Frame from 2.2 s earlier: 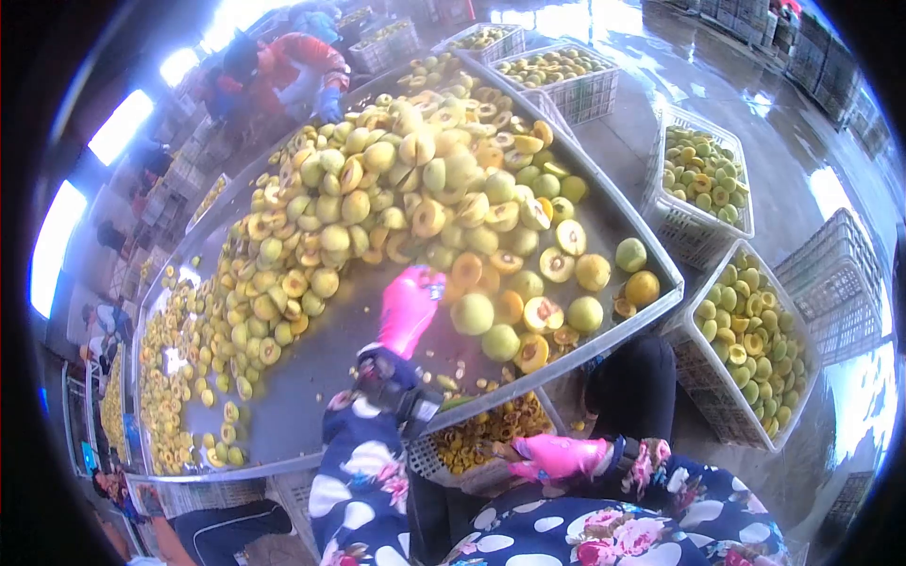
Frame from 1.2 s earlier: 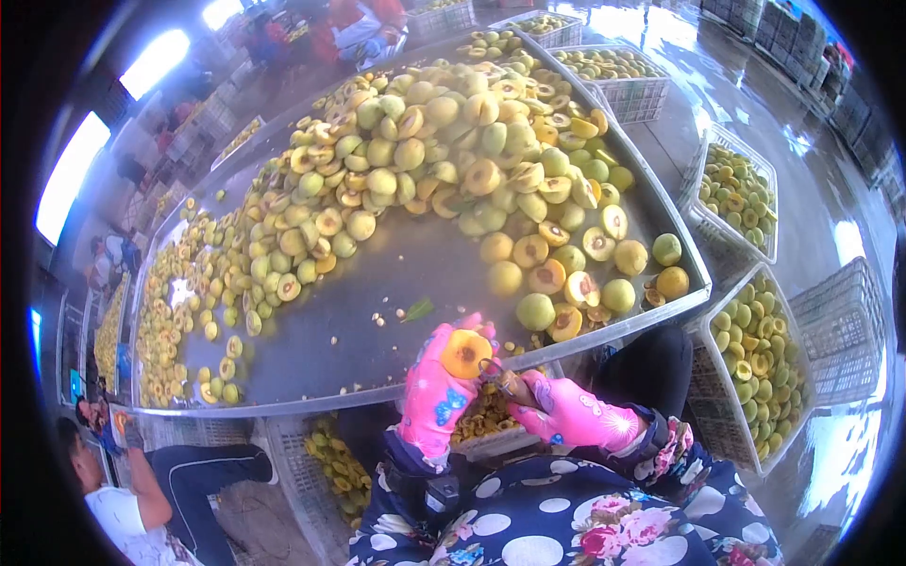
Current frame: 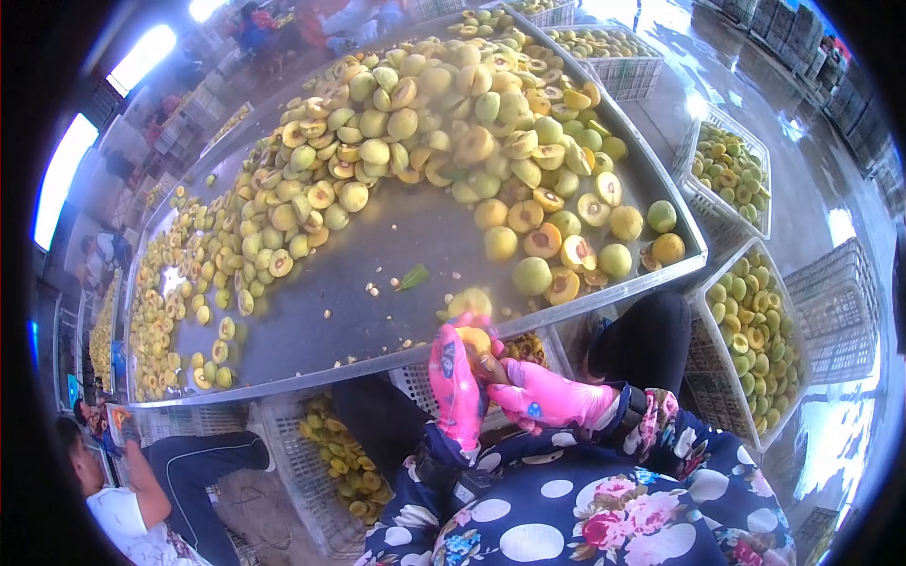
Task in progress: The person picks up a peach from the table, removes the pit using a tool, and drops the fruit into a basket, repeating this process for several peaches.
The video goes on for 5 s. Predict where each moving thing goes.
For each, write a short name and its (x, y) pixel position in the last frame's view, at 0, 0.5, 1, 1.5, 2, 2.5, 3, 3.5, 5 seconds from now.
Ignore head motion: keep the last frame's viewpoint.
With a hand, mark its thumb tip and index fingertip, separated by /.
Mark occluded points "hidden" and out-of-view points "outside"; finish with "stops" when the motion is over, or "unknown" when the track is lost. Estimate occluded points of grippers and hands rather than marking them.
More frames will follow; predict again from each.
pitting tool with wooden handle: (490, 366) (478, 381) (515, 397) (536, 384) (565, 369) (565, 370) (554, 373) (563, 373) (548, 326)
orange-yellow peach half: (473, 344) (387, 371) hidden hidden hidden hidden hidden hidden hidden
pale yellow-green peach: (470, 307) (470, 307) (470, 307) (473, 287) (583, 243) (646, 191) (637, 195) stops
yellow peach half: hidden hidden hidden hidden hidden hidden hidden (509, 261) (521, 360)
left hand: (446, 333)/(466, 318) (353, 362)/(368, 344) (438, 308)/(424, 289) (451, 278)/(460, 271) (572, 230)/(568, 226) (651, 198)/(640, 177) (609, 200)/(610, 180) (521, 252)/(509, 246) (492, 355)/(507, 328)
right hand: (492, 396)/(502, 406) (497, 411)/(492, 424) (527, 419)/(535, 406) (541, 407)/(550, 407) (567, 388)/(576, 395) (574, 390)/(575, 392) (564, 392)/(562, 388) (568, 394)/(567, 396) (549, 351)/(542, 364)

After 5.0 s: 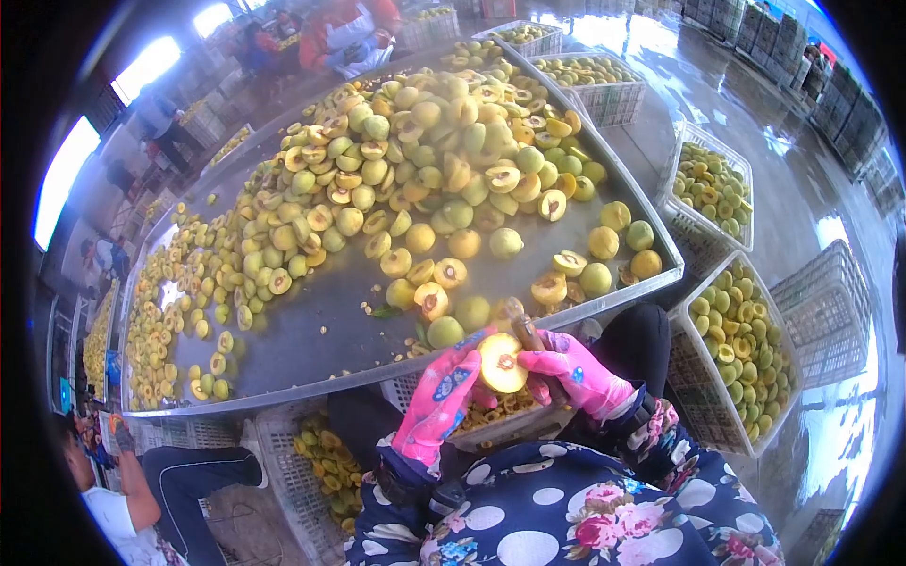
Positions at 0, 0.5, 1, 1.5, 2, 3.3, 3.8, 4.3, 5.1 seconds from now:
pitting tool with wooden handle: (525, 331) (526, 331) (505, 382) (493, 388) (493, 385) (494, 384) (485, 388) (478, 389) (477, 385)
yellow peach half: (501, 362) (468, 357) (450, 366) (460, 374) (464, 372) (480, 373) (480, 373) (469, 375) (456, 377)
left hand: (474, 357)/(489, 335) (434, 342)/(478, 345) (415, 347)/(453, 335) (435, 360)/(463, 338) (435, 354)/(460, 337) (458, 355)/(473, 342) (471, 358)/(469, 346) (451, 358)/(455, 347) (427, 359)/(450, 344)
right hand: (526, 353)/(521, 367) (532, 346)/(515, 370) (507, 405)/(500, 405) (497, 410)/(498, 415) (497, 409)/(501, 411) (500, 410)/(508, 397) (493, 413)/(490, 388) (490, 409)/(492, 395) (482, 412)/(488, 394)

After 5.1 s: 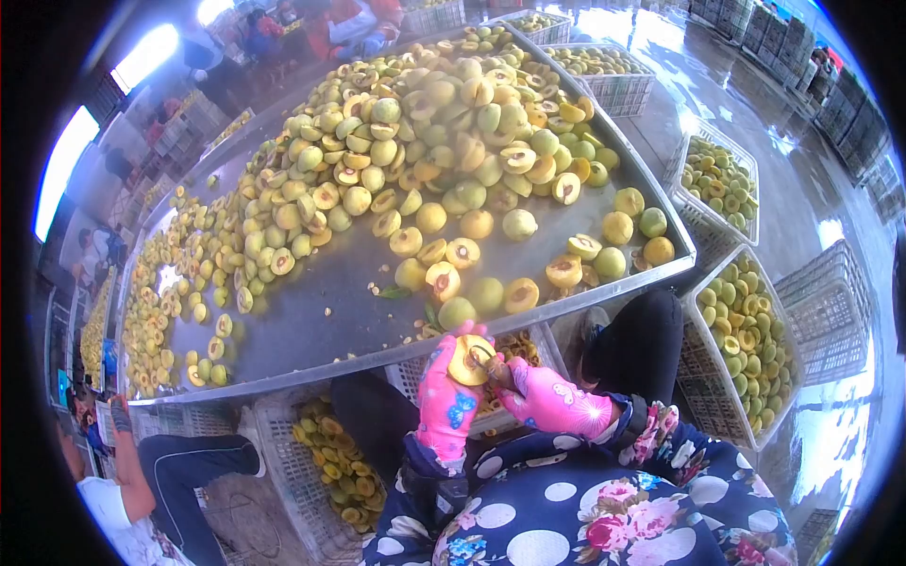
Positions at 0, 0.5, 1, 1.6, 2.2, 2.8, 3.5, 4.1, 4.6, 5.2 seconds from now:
pitting tool with wooden handle: (494, 368) (492, 376) (481, 381) (476, 384) (478, 383) (474, 382) (484, 394) (487, 388) (488, 397) (493, 402)
yellow peach half: (471, 359) (480, 365) (473, 363) (468, 366) (469, 370) (466, 365) (479, 385) (479, 379) (484, 383) (490, 390)
left hand: (442, 340)/(466, 325) (469, 340)/(470, 335) (460, 343)/(460, 337) (456, 347)/(457, 340) (458, 352)/(464, 343) (443, 349)/(454, 341) (474, 364)/(484, 366) (466, 361)/(472, 355) (479, 366)/(478, 365) (489, 370)/(488, 370)
right hand: (500, 396)/(505, 378) (503, 404)/(506, 380) (491, 402)/(494, 390) (480, 406)/(488, 416) (479, 402)/(495, 417) (477, 407)/(485, 415) (493, 416)/(506, 427) (493, 410)/(498, 415) (497, 418)/(508, 426) (498, 420)/(514, 430)

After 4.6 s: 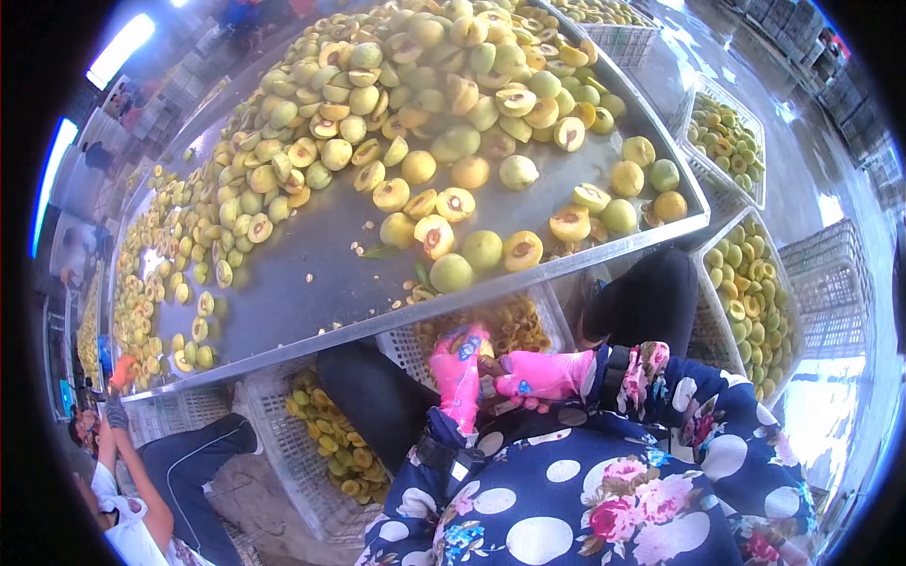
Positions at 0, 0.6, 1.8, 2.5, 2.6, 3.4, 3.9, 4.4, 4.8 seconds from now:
pitting tool with wooden handle: (488, 366) (493, 371) (522, 364) (536, 345) (536, 343) (487, 354) (486, 357) (493, 373) (481, 373)
yellow peach half: (433, 235) (433, 235) (433, 235) (440, 232) (423, 232) (445, 343) (464, 346) (481, 347) (463, 350)
left hand: (476, 331)/(475, 329) (487, 334)/(487, 333) (310, 431)/(306, 436) (447, 232)/(434, 214) (425, 225)/(417, 214) (409, 315)/(451, 302) (437, 322)/(459, 309) (464, 322)/(485, 323) (430, 325)/(462, 317)
right hand: (499, 390)/(510, 398) (499, 392)/(517, 401) (524, 384)/(536, 385) (537, 367)/(544, 369) (538, 367)/(543, 369) (498, 387)/(501, 377) (496, 387)/(504, 373) (506, 400)/(514, 411) (504, 393)/(507, 414)

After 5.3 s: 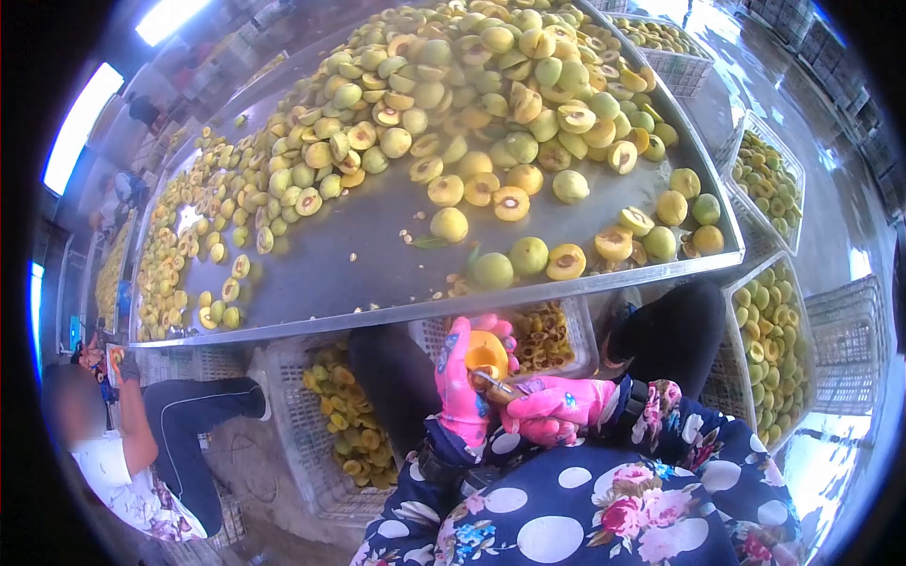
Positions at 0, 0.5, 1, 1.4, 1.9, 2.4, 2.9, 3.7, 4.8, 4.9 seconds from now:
pitting tool with wooden handle: (497, 389) (535, 374) (561, 363) (543, 355) (533, 355) (524, 358) (553, 319) (534, 360) (518, 355) (515, 355)
green-skinned peach half: (491, 272) (491, 272) (494, 261) (479, 317) (500, 340) (509, 342) (514, 326) (505, 332) stops
left hand: (455, 324)/(486, 320) (320, 361)/(302, 354) (508, 263)/(492, 249) (442, 284)/(491, 279) (473, 306)/(507, 300) (490, 311)/(505, 307) (480, 310)/(508, 296) (475, 314)/(504, 301) (503, 311)/(508, 307) (502, 306)/(507, 305)
right hand: (514, 408)/(515, 428) (543, 393)/(554, 386) (562, 385)/(571, 384) (550, 383)/(550, 381) (537, 387)/(545, 379) (529, 385)/(538, 371) (535, 348)/(538, 329) (535, 389)/(544, 375) (527, 379)/(529, 362) (525, 381)/(527, 368)

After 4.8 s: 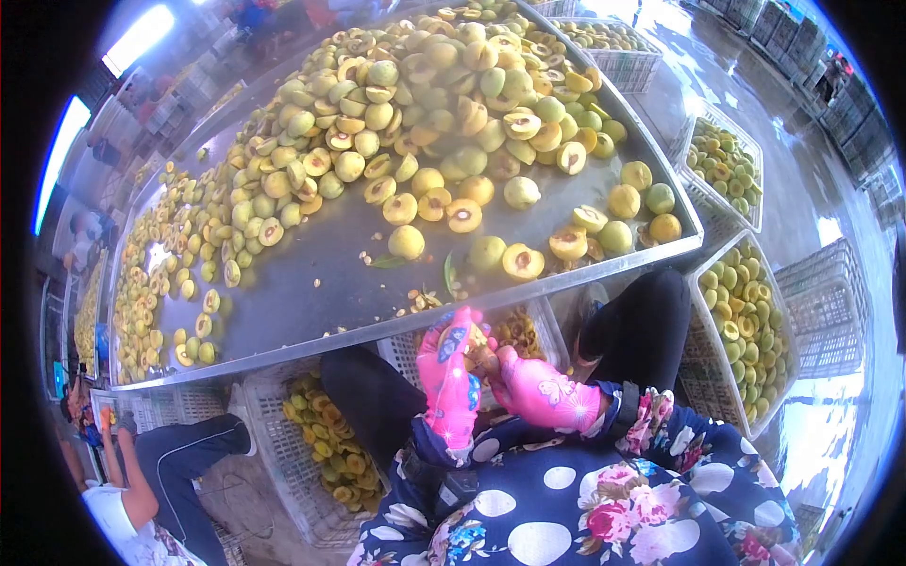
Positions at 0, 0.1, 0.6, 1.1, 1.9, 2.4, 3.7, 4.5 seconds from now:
green-skinned peach half: (477, 342) (473, 340) (457, 342) (462, 354) (463, 354) (470, 353) hidden hidden
yellow peach half: (406, 242) (406, 242) (406, 242) (406, 242) (406, 242) (406, 242) (407, 240) (440, 344)
left hand: (462, 319)/(467, 314) (462, 314)/(467, 312) (437, 318)/(460, 308) (453, 328)/(463, 321) (452, 328)/(464, 321) (461, 329)/(469, 328) (390, 247)/(372, 241) (412, 318)/(450, 308)
right hand: (496, 384)/(496, 367) (494, 386)/(495, 373) (485, 382)/(489, 382) (490, 385)/(488, 374) (487, 391)/(486, 396) (480, 400)/(497, 410) (506, 391)/(518, 390) (489, 380)/(494, 365)

